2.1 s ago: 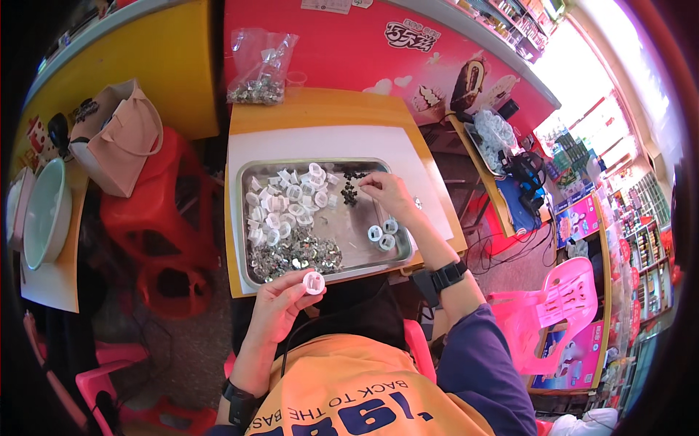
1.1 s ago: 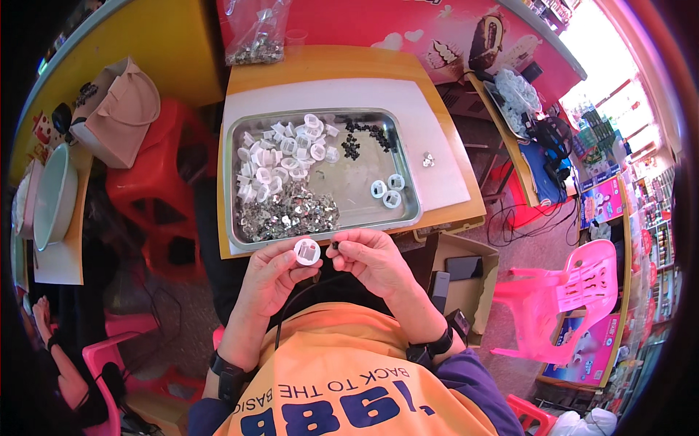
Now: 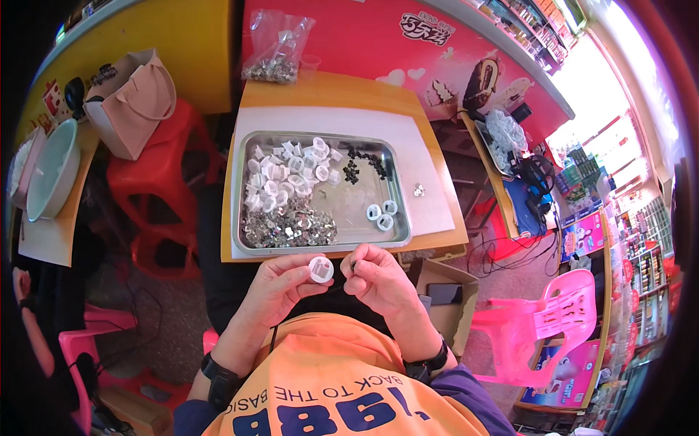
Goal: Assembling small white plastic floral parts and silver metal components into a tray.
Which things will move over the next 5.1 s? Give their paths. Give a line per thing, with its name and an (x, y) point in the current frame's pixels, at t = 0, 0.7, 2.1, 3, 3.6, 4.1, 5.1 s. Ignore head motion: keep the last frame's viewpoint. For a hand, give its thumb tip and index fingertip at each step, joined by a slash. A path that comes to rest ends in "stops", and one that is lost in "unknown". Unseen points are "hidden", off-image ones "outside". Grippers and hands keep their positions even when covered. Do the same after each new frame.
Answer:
white plastic cap: (321, 269) (323, 271) (321, 286) (323, 278) (324, 273) (326, 274) (325, 267)
small black insert: (354, 266) (342, 262) hidden (324, 274) (324, 270) (325, 269) (324, 263)
left hand: (304, 266)/(319, 256) (308, 264)/(320, 258) (316, 272)/(323, 274) (310, 267)/(319, 264) (319, 270)/(319, 266) (321, 273)/(321, 269) (316, 266)/(318, 261)
right hand: (362, 262)/(356, 259) (349, 261)/(342, 254) (335, 282)/(334, 274) (329, 271)/(326, 267) (328, 269)/(332, 264) (328, 271)/(333, 268) (329, 261)/(331, 261)

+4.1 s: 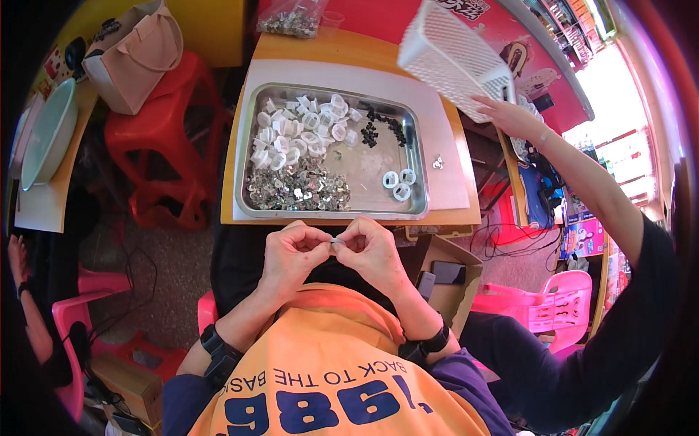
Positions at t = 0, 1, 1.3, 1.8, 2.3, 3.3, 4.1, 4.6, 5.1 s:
white plastic cap: (333, 246) (334, 239) (338, 236) (345, 259) (340, 244) (340, 244) (350, 249) (353, 257) (346, 252)
left hand: (329, 245)/(329, 240) (324, 237)/(327, 232) (330, 243)/(335, 227) (343, 269)/(340, 218) (325, 246)/(329, 234) (331, 247)/(335, 236) (337, 264)/(342, 256) (339, 274)/(345, 266) (335, 264)/(339, 257)
right hand: (336, 243)/(342, 241) (338, 232)/(340, 232) (345, 238)/(344, 226) (348, 257)/(355, 243) (347, 245)/(350, 239) (347, 247)/(349, 240) (352, 251)/(362, 240) (355, 260)/(367, 250) (348, 258)/(360, 251)

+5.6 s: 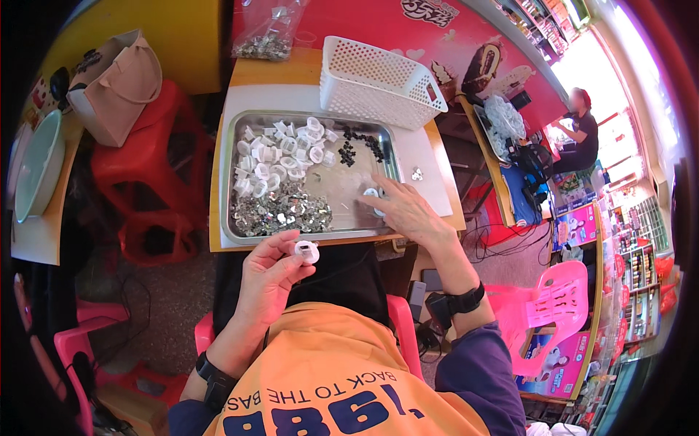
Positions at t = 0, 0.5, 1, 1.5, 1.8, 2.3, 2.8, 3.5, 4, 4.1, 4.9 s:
white plastic cap: (306, 253) (306, 248) (340, 89) hidden hidden hidden hidden hidden hidden hidden hidden
bunch of three assembled white caps: (375, 199) (384, 183) (438, 78) hidden hidden hidden hidden hidden hidden hidden hidden
white plastic cap: (331, 135) (331, 135) (331, 135) (331, 135) (330, 141) (325, 175) (247, 202) (288, 215) (299, 207) (300, 207) (304, 212)
small silver metal clip: hidden hidden hidden hidden hidden hidden hidden (330, 181) (318, 194) (316, 195) (308, 207)
left hand: (295, 253)/(296, 237) (293, 243)/(296, 239) (340, 76)/(337, 75) (337, 71)/(337, 65) (293, 148)/(298, 146) (314, 178)/(320, 171) (236, 198)/(249, 186) (274, 205)/(287, 200) (284, 197)/(297, 195) (284, 198)/(298, 196) (291, 206)/(301, 200)
right hand: (387, 209)/(366, 194) (385, 198)/(376, 185) (418, 96)/(421, 81) (364, 115)/(362, 109) (339, 143)/(340, 141) (333, 189)/(336, 179) (348, 202)/(349, 198) (334, 183)/(331, 175) (330, 199)/(325, 192) (328, 198)/(321, 192) (315, 211)/(315, 202)

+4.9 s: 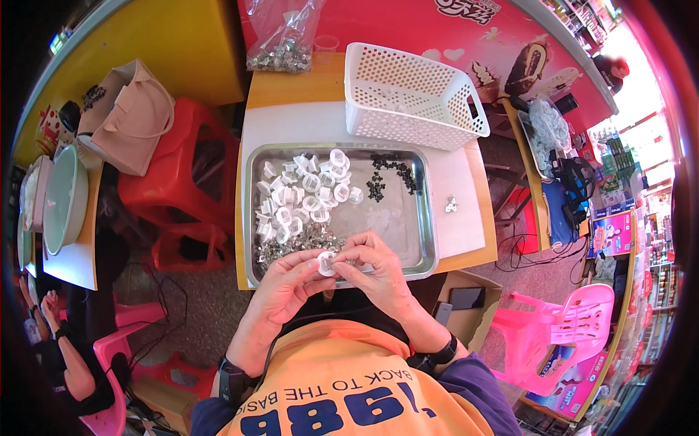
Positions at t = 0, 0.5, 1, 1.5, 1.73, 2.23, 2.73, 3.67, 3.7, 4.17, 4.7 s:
right hand: (337, 266)/(337, 257) (338, 268)/(337, 259) (340, 278)/(333, 267) (348, 282)/(338, 267) (345, 283)/(334, 269) (350, 281)/(340, 265) (344, 278)/(336, 264) (386, 188)/(384, 185) (387, 189)/(385, 185) (370, 231)/(362, 228) (367, 231)/(361, 231)

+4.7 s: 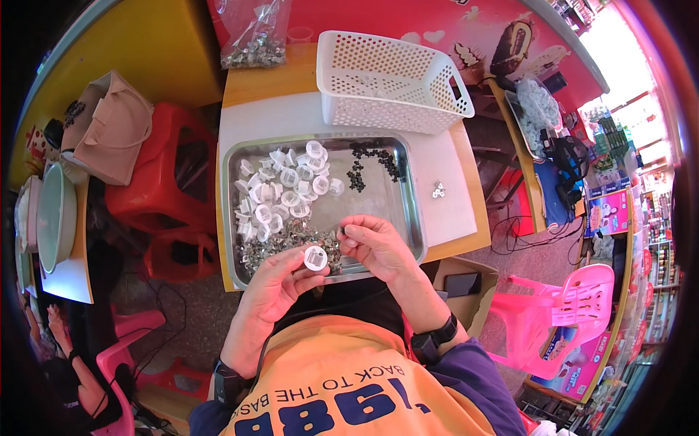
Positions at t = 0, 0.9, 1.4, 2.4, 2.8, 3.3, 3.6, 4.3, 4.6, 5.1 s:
white plastic cap: (316, 258) (310, 261) (312, 269) (316, 278) (316, 284) (319, 264) stops
small black insert: (342, 230) (331, 248) (313, 265) (315, 273) (315, 268) (316, 263) stops
left hand: (297, 252)/(313, 245) (290, 251)/(309, 248) (296, 256)/(314, 257) (299, 263)/(315, 265) (305, 270)/(319, 269) (308, 265)/(315, 253) (311, 266)/(315, 256) (312, 267)/(316, 261) (313, 269)/(317, 261) (313, 267)/(316, 256)
right hand: (350, 223)/(343, 224) (339, 244)/(333, 239) (325, 268)/(322, 259) (327, 275)/(326, 266) (325, 278)/(325, 270) (322, 260)/(320, 248) (322, 261)/(324, 254) (321, 264)/(321, 257) (323, 265)/(323, 259) (323, 263)/(323, 252)

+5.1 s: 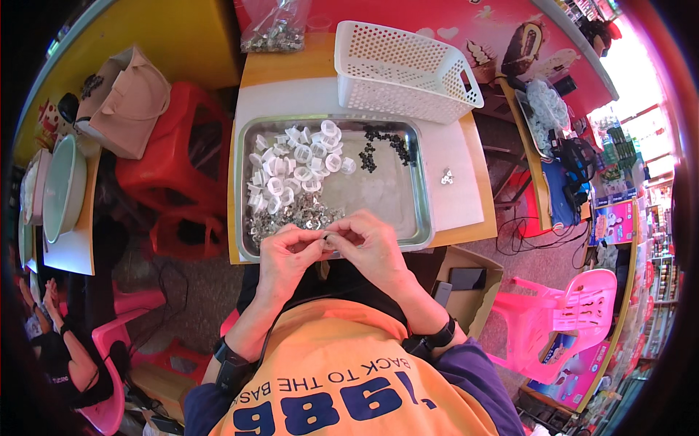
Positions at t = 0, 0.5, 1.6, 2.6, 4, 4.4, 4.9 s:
white plastic cap: (327, 242) (325, 239) (417, 65) hidden hidden hidden hidden
white plastic cap: hidden hidden (270, 198) (321, 206) (315, 225) stops
small silver metal clip: hidden hidden hidden hidden (346, 216) (329, 220) hidden
left hand: (321, 242)/(325, 231) (320, 245)/(317, 216) (269, 220)/(267, 193) (310, 207)/(314, 198) (297, 216)/(311, 208) (300, 219)/(314, 210) (304, 220)/(317, 212)
right hand: (332, 237)/(332, 228) (334, 246)/(335, 230) (422, 78)/(421, 74) (343, 189)/(336, 182) (352, 220)/(346, 215) (336, 228)/(334, 218) (331, 233)/(328, 220)

